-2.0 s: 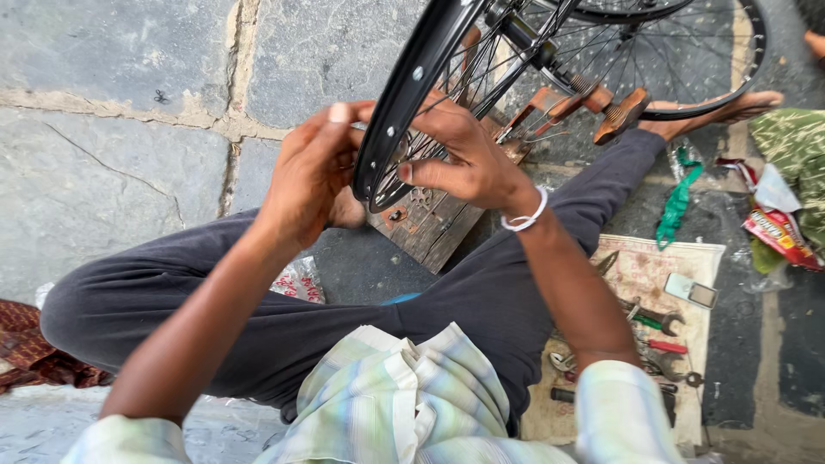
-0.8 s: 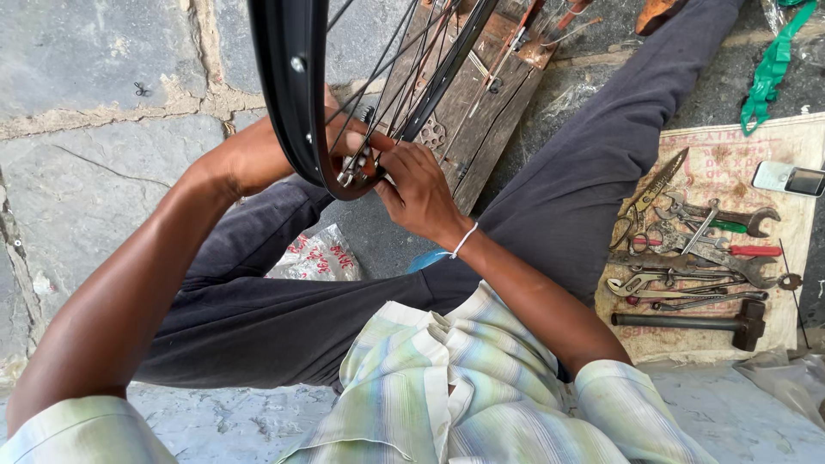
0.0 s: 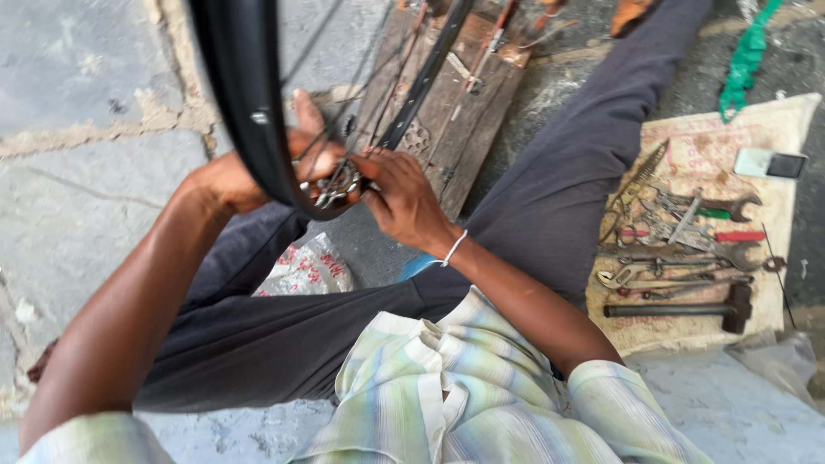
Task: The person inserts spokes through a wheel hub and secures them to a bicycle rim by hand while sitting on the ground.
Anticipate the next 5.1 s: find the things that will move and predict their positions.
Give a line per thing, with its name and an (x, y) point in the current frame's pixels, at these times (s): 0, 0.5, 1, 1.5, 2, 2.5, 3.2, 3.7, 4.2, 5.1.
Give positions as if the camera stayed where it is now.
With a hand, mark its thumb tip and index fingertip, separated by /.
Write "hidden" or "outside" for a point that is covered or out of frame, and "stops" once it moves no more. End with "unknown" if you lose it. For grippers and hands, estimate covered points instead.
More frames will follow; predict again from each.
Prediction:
black spoked bicycle wheel without tyre: (329, 84) (337, 81) (344, 79) (343, 71) (333, 69) (345, 68) (344, 64) (342, 61) (338, 61) (358, 62)
round metal spoke wrench: (335, 184) (338, 182) (349, 164) (345, 171) (338, 176) (347, 170) (311, 99) (351, 161) (343, 175) (346, 162)
left hand: (331, 159)/(341, 147) (364, 172)/(336, 165) (353, 148)/(336, 151) (337, 156)/(355, 160) (343, 172)/(347, 170) (353, 179)/(337, 164) (307, 92)/(296, 82) (351, 153)/(344, 136) (350, 153)/(354, 160) (370, 169)/(319, 174)
right hand: (360, 190)/(354, 156) (358, 190)/(360, 167) (363, 188)/(367, 164) (359, 186)/(364, 159) (360, 184)/(361, 155) (358, 186)/(361, 158) (372, 176)/(375, 157) (370, 176)/(373, 161) stops

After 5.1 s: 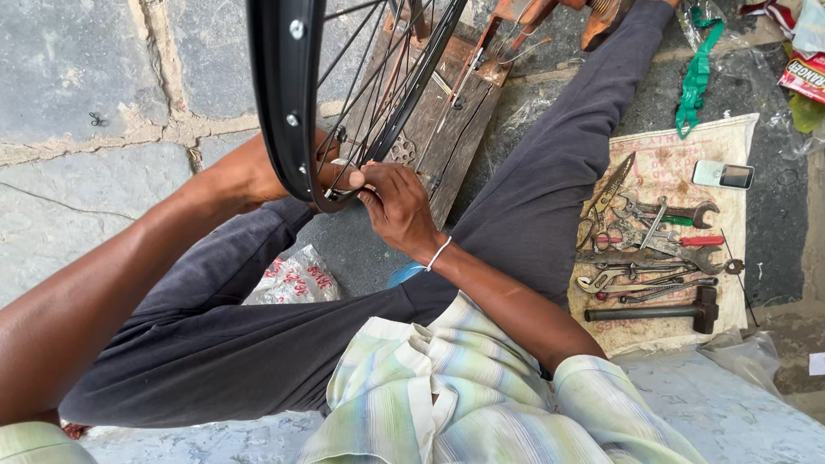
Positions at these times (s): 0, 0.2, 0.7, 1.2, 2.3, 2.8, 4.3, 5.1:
round metal spoke wrench: (339, 173) (340, 181) (347, 168) (341, 180) (346, 172) (317, 125) (340, 179) (324, 178)
left hand: (363, 179)/(313, 184) (360, 181)/(317, 182) (356, 146)/(337, 153) (343, 160)/(358, 165) (363, 180)/(334, 180) (312, 115)/(313, 113) (332, 174)/(351, 168) (298, 171)/(335, 161)
right hand: (359, 193)/(364, 176) (360, 194)/(367, 179) (360, 198)/(366, 184) (360, 195)/(365, 177) (362, 195)/(367, 175) (354, 192)/(363, 176) (362, 196)/(370, 186) (333, 227)/(346, 215)

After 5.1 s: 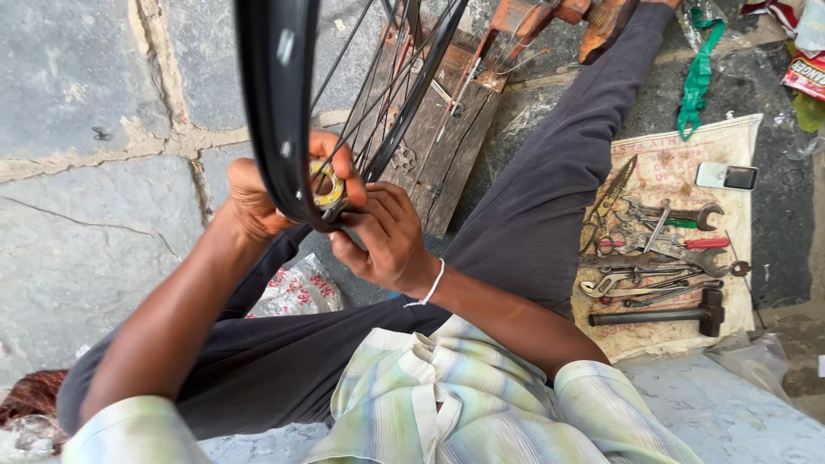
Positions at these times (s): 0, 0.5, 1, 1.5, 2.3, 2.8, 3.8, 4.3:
black spoked bicycle wheel without tyre: (342, 88) (340, 105) (331, 107) (348, 103) (332, 124) (356, 117) stops
round metal spoke wrench: (324, 186) (335, 193) (321, 191) (337, 203) (358, 58) hidden hidden hidden
left hand: (298, 179)/(334, 169) (348, 202)/(325, 182) (289, 176)/(335, 162) (348, 194)/(350, 181) (199, 170)/(180, 80) (279, 209)/(311, 212) (365, 209)/(377, 216) (370, 213)/(358, 200)
right hand: (333, 233)/(346, 221) (351, 214)/(362, 196) (335, 233)/(351, 215) (358, 250)/(373, 212) (365, 107)/(368, 54) (451, 160)/(455, 176) (410, 136)/(448, 156) (411, 136)/(448, 156)

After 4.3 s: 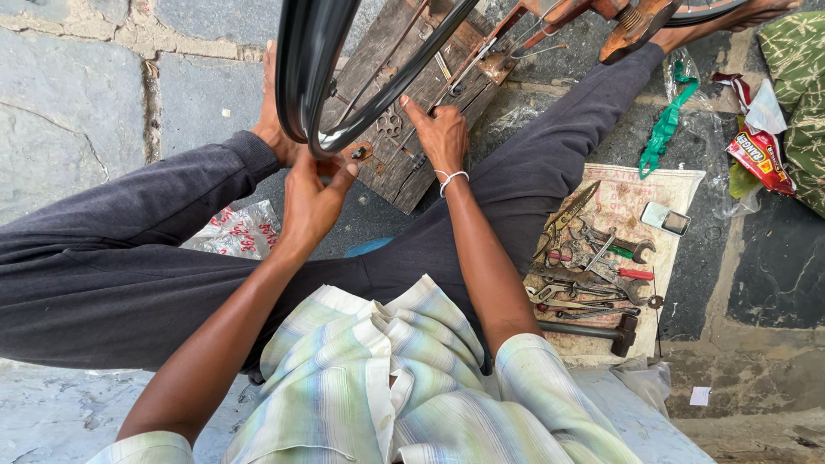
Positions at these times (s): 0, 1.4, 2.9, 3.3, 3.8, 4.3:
black spoked bicycle wheel without tyre: (363, 58) (369, 55) (379, 49) outside outside outside
left hand: (354, 165)/(342, 148) (363, 146)/(343, 120) (349, 162)/(330, 139) (355, 168)/(325, 99) (430, 48)/outside (437, 9)/outside
right hand: (403, 101)/(433, 134) (404, 104)/(435, 133) (414, 114)/(440, 143) (361, 131)/(372, 101) outside outside

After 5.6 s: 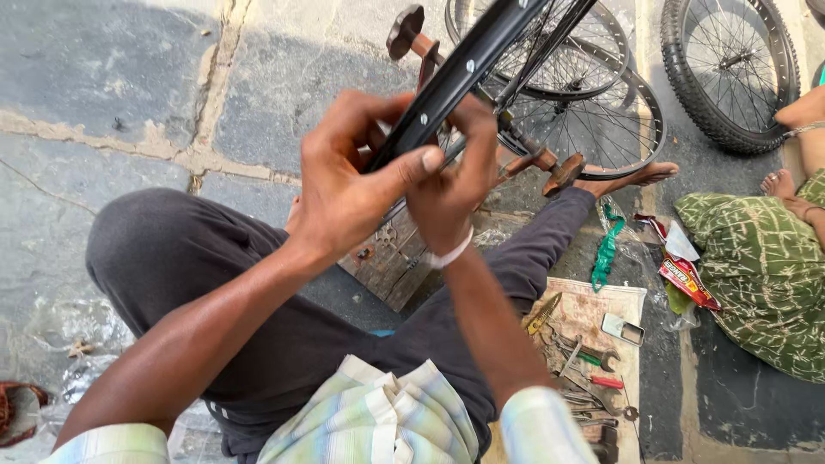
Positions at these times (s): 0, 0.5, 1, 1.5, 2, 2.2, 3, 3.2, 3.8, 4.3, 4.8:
black spoked bicycle wheel without tyre: (477, 84) (479, 60) (482, 73) (481, 72) (484, 79) (486, 77) (495, 62) (495, 65) (490, 71) stops
round metal spoke wrench: hidden hidden hidden hidden hidden hidden hidden hidden hidden (452, 116) (470, 123)
left hand: (441, 150)/(416, 82) (449, 151)/(417, 93) (445, 154)/(419, 90) (441, 152)/(417, 109) (457, 145)/(449, 75) (438, 133)/(433, 83) (440, 151)/(418, 94) (443, 149)/(422, 103) (440, 151)/(422, 107) (438, 147)/(411, 88) (436, 153)/(417, 105)
right hand: (405, 131)/(440, 114) (453, 121)/(440, 55) (443, 124)/(469, 95) (418, 138)/(416, 88) (430, 144)/(462, 110) (433, 135)/(450, 111) (445, 147)/(442, 85) (449, 133)/(431, 83) (425, 132)/(437, 97) (438, 121)/(449, 101) (421, 127)/(433, 86)

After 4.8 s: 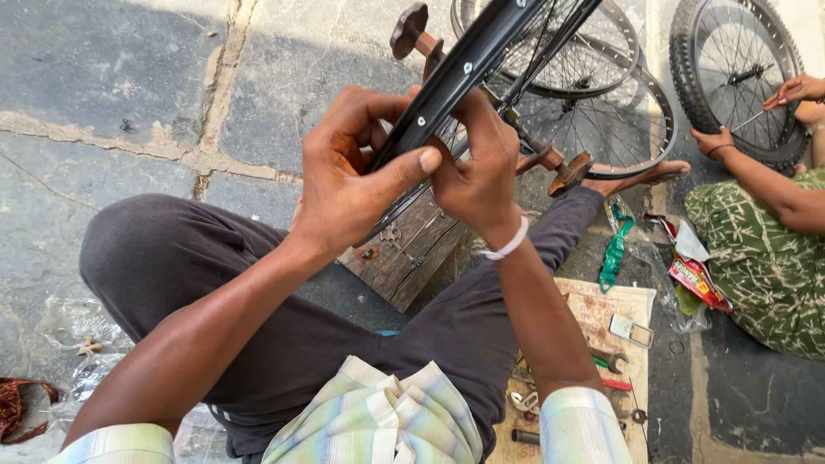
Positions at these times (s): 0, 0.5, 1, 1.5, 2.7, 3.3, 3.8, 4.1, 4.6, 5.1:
black spoked bicycle wheel without tyre: (483, 80) (488, 95) (473, 102) (430, 140) (403, 201) (396, 205) (388, 200) (392, 188) (447, 98) (493, 46)
round metal spoke wrench: (469, 126) (484, 132) (497, 136) (456, 266) (438, 261) (374, 265) (374, 259) (406, 242) hidden hidden
left hand: (433, 156)/(415, 108) (451, 145)/(445, 88) (500, 37)/(489, 43) (343, 150)/(368, 146) (369, 209)/(360, 214) (367, 209)/(358, 216) (368, 215)/(362, 208) (357, 228)/(353, 207) (381, 226)/(363, 166) (415, 167)/(406, 107)
right hand: (419, 130)/(431, 89) (430, 146)/(459, 113) (503, 143)/(498, 141) (459, 265)/(453, 266) (432, 263)/(430, 264) (358, 262)/(377, 261) (360, 251)/(375, 252) (395, 252)/(401, 244) (393, 190)/(397, 154) (412, 126)/(441, 115)

